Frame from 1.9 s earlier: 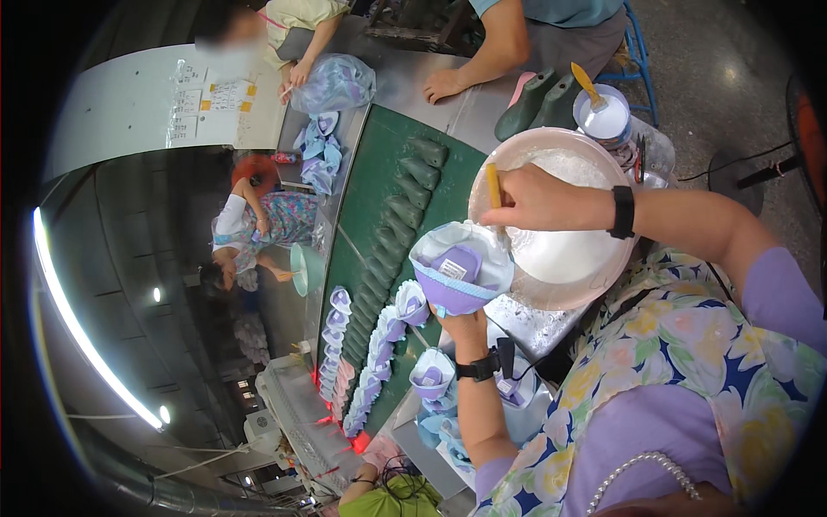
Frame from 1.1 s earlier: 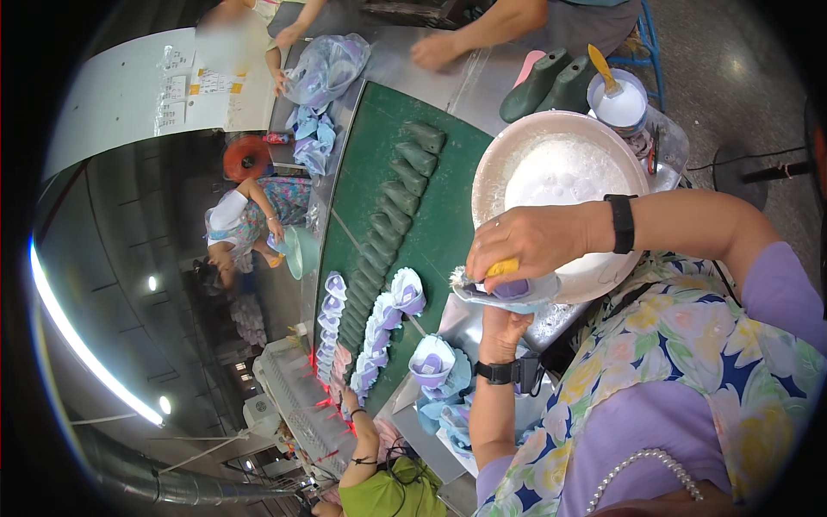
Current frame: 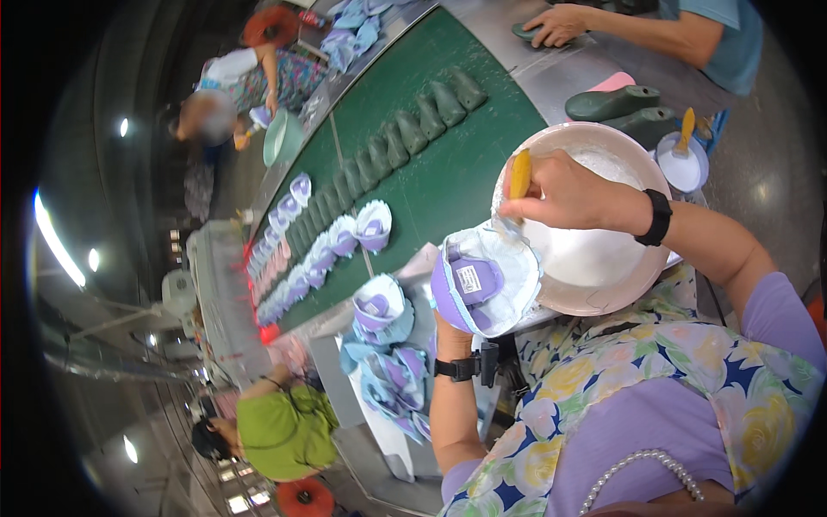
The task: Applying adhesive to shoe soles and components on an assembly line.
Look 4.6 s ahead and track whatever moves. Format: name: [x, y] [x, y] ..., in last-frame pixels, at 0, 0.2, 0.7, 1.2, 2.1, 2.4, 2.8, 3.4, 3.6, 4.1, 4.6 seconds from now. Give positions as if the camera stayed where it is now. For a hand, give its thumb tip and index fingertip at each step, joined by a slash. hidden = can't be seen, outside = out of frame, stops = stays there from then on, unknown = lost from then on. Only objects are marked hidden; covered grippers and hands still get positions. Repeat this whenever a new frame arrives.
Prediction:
yellow-handled glue brush: [517, 191] [507, 193] [552, 184] [576, 188] [553, 238] [581, 184] [559, 206] [577, 160] [551, 180] [560, 201] [559, 203]
purple and blue shoe upper: [486, 279] [473, 277] [409, 220] [393, 203] stops
purple and blue shoe upper: [380, 305] [380, 305] [380, 305] [380, 305] [465, 289] [431, 272] [498, 241] [485, 239] [501, 241] [498, 224] [474, 245]
left hand: [453, 268]/[457, 246] [450, 276]/[440, 253] [405, 232]/[400, 224] [368, 238]/[345, 235] [455, 304]/[465, 283] [412, 276]/[418, 259] [475, 244]/[469, 217] [465, 243]/[456, 216] [479, 235]/[476, 205] [476, 232]/[458, 206] [448, 232]/[478, 226]
right hand: [511, 212]/[520, 196] [499, 215]/[510, 198] [538, 187]/[547, 188] [568, 183]/[576, 184] [555, 248]/[557, 234] [577, 197]/[581, 187] [550, 222]/[557, 223] [566, 191]/[572, 184] [546, 199]/[548, 183] [549, 209]/[553, 210] [554, 217]/[556, 203]

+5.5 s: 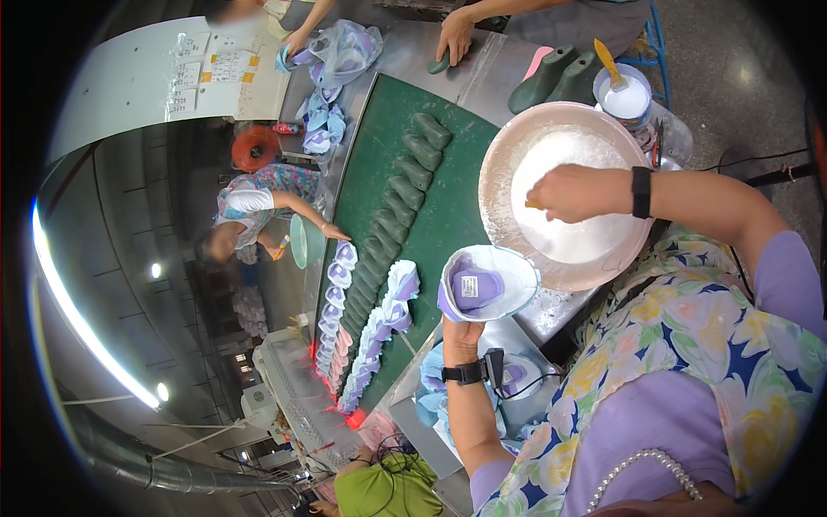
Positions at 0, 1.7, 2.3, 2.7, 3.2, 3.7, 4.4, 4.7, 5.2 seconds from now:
yellow-handled glue brush: [532, 204] [549, 183] [546, 214] [545, 235] [507, 183] [513, 183] [496, 267] [509, 206] [512, 189]
purple and blue shoe upper: [487, 283] [405, 270] stops
purple and blue shoe upper: [517, 375] [517, 375] [488, 342] [514, 325] [479, 293] [469, 246] [514, 284] [504, 266] [500, 271]
left hand: [454, 280]/[464, 263] [424, 286]/[412, 281] [509, 357]/[484, 347] [521, 345]/[522, 323] [453, 294]/[452, 277] [477, 260]/[442, 250] [494, 265]/[519, 263] [480, 264]/[500, 254] [466, 272]/[468, 250]
right hand: [552, 219]/[547, 204] [551, 187]/[554, 180] [547, 225]/[550, 214] [559, 244]/[556, 232] [510, 202]/[507, 189] [504, 198]/[518, 191] [503, 278]/[496, 266] [519, 237]/[520, 222] [519, 218]/[522, 206]

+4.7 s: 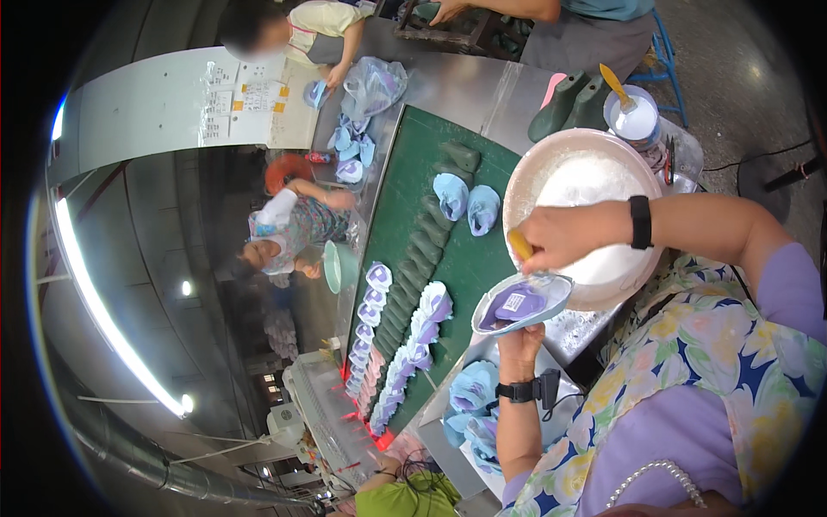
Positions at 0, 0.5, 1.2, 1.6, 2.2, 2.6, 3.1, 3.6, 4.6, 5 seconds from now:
yellow-handled glue brush: [522, 248] [524, 232] [564, 218] [571, 209] [582, 210] [597, 207] [574, 250] [546, 201] [537, 205] [536, 271]
purple and blue shoe upper: [522, 302] [518, 308] [445, 287] stops
purple and blue shoe upper: [482, 209] [482, 209] [482, 209] [470, 226] [495, 389] hidden hidden hidden hidden hidden
purple and blue shoe upper: hidden hidden [501, 259] [501, 259] [501, 259] [479, 263] [521, 332] [495, 316] [493, 271] [550, 285]
left hand: [500, 301]/[519, 290] [485, 309]/[487, 288] [451, 302]/[435, 298] [501, 225]/[478, 217] [488, 333]/[469, 325] [476, 280]/[465, 274] [533, 331]/[523, 320] [470, 322]/[471, 306] [489, 284]/[469, 274] [518, 280]/[542, 267]
right hand: [532, 277]/[533, 262] [531, 260]/[534, 247] [568, 221]/[572, 214] [569, 219]/[572, 213] [582, 220]/[587, 214] [595, 224]/[600, 214] [589, 257]/[585, 247] [551, 215]/[553, 205] [532, 217]/[541, 210] [535, 280]/[531, 276]

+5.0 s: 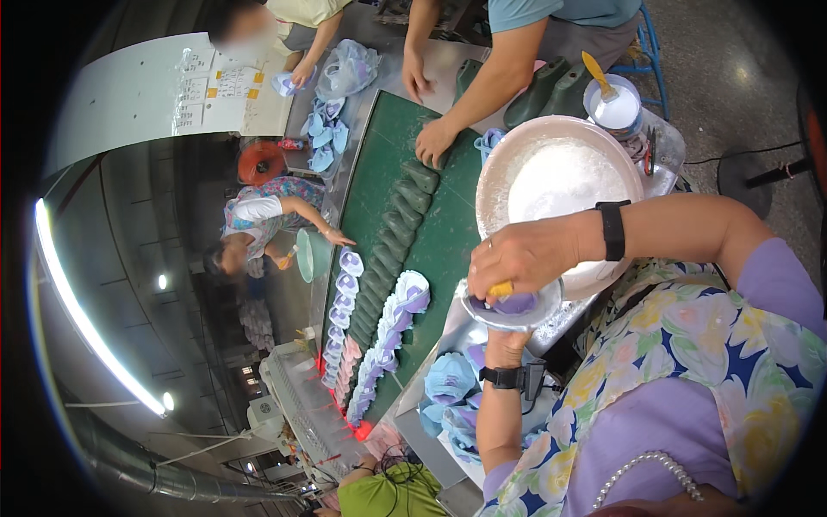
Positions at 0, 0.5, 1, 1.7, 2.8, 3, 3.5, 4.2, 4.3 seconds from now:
yellow-handled glue brush: [494, 292] [498, 231] [520, 213] [535, 191] hidden hidden [555, 214] [564, 187] [564, 186]
purple and blue shoe upper: [512, 302] [503, 298] [451, 285] [412, 291] stops
purple and blue shoe upper: hidden hidden hidden hidden [463, 233] [450, 294] [491, 345] hidden hidden
left hand: [482, 290]/[507, 276] [465, 293]/[476, 273] [444, 303]/[436, 295] [430, 258]/[422, 251] [462, 234]/[440, 234] [442, 295]/[429, 279] [453, 307]/[440, 294] [476, 220]/[452, 219] [479, 221]/[457, 218]
right hand: [493, 302]/[488, 298] [502, 259]/[500, 246] [517, 227]/[521, 218] [538, 195]/[541, 188] [538, 206]/[542, 201] [545, 194]/[548, 189] [552, 226]/[555, 219] [563, 194]/[565, 192] [562, 194]/[565, 192]

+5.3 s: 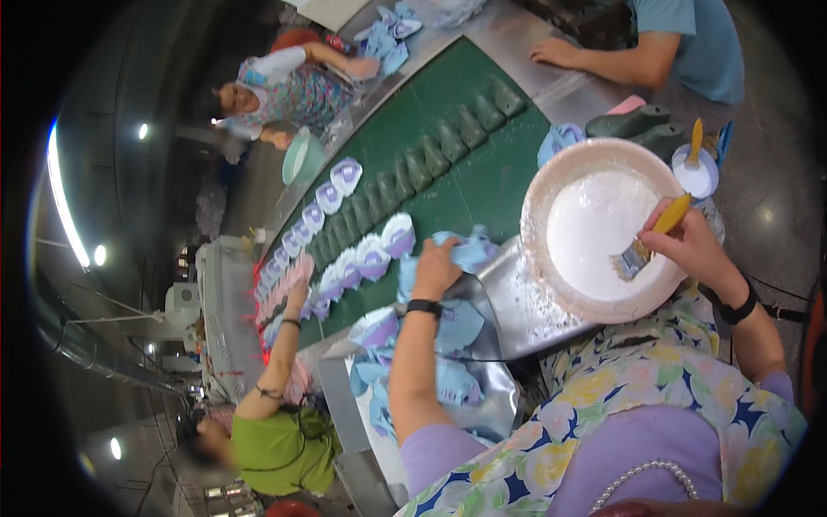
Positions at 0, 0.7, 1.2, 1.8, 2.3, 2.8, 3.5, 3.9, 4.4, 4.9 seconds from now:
yellow-handled glue brush: [651, 238] [640, 229] [583, 220] [588, 175] [596, 201] [578, 235] [581, 188] [617, 197] [620, 196] [627, 204]
purple and blue shoe upper: [560, 142] [560, 142] [448, 187] [524, 249] [533, 218] [538, 274] [531, 264] [425, 230] [411, 220] [411, 220]
purple and blue shoe upper: hidden [373, 275] [373, 275] [373, 275] [373, 275] [373, 275] [373, 275] [373, 275] [355, 272] [345, 266]
left hand: [452, 264]/[455, 239] [547, 149]/[532, 155] [430, 193]/[428, 178] [494, 240]/[500, 225] [510, 228]/[488, 206] [518, 251]/[542, 255] [504, 239]/[515, 227] [423, 240]/[420, 233] [366, 278]/[355, 273] [354, 283]/[349, 285]
right hand: [647, 241]/[649, 234] [635, 237]/[638, 233] [582, 238]/[591, 234] [583, 194]/[590, 187] [588, 205]/[589, 210] [578, 256]/[577, 238] [576, 210]/[581, 200] [615, 196]/[616, 193] [618, 192]/[623, 189] [612, 207]/[616, 202]

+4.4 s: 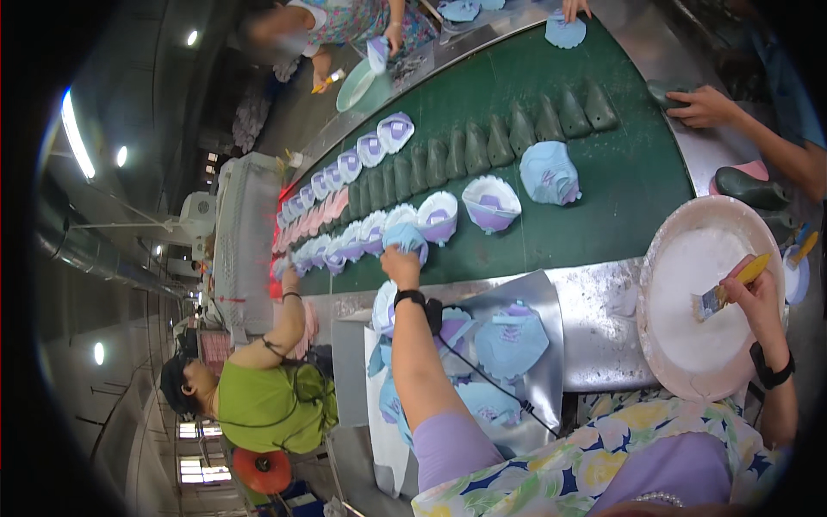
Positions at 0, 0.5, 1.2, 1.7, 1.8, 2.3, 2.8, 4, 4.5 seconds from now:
yellow-handled glue brush: [730, 287] [735, 302] [754, 277] [750, 292] [745, 298] [740, 349] [762, 297] [755, 293] [748, 281]
purple and blue shoe upper: [404, 242] [394, 231] [628, 306] [712, 292] [712, 293] [666, 349] [679, 339] [513, 161] [495, 196]
left hand: [413, 248]/[401, 238] [397, 249]/[391, 250] [581, 282]/[584, 251] [656, 283]/[633, 241] [655, 279]/[633, 244] [641, 294]/[658, 303] [629, 280]/[643, 265] [504, 205]/[501, 192] [489, 210]/[481, 198]
right hand: [731, 283]/[735, 280] [722, 298]/[726, 293] [744, 294]/[749, 289] [751, 295]/[739, 296] [748, 301]/[733, 302] [732, 368]/[740, 347] [749, 323]/[753, 304] [748, 286]/[748, 287] [744, 274]/[746, 275]

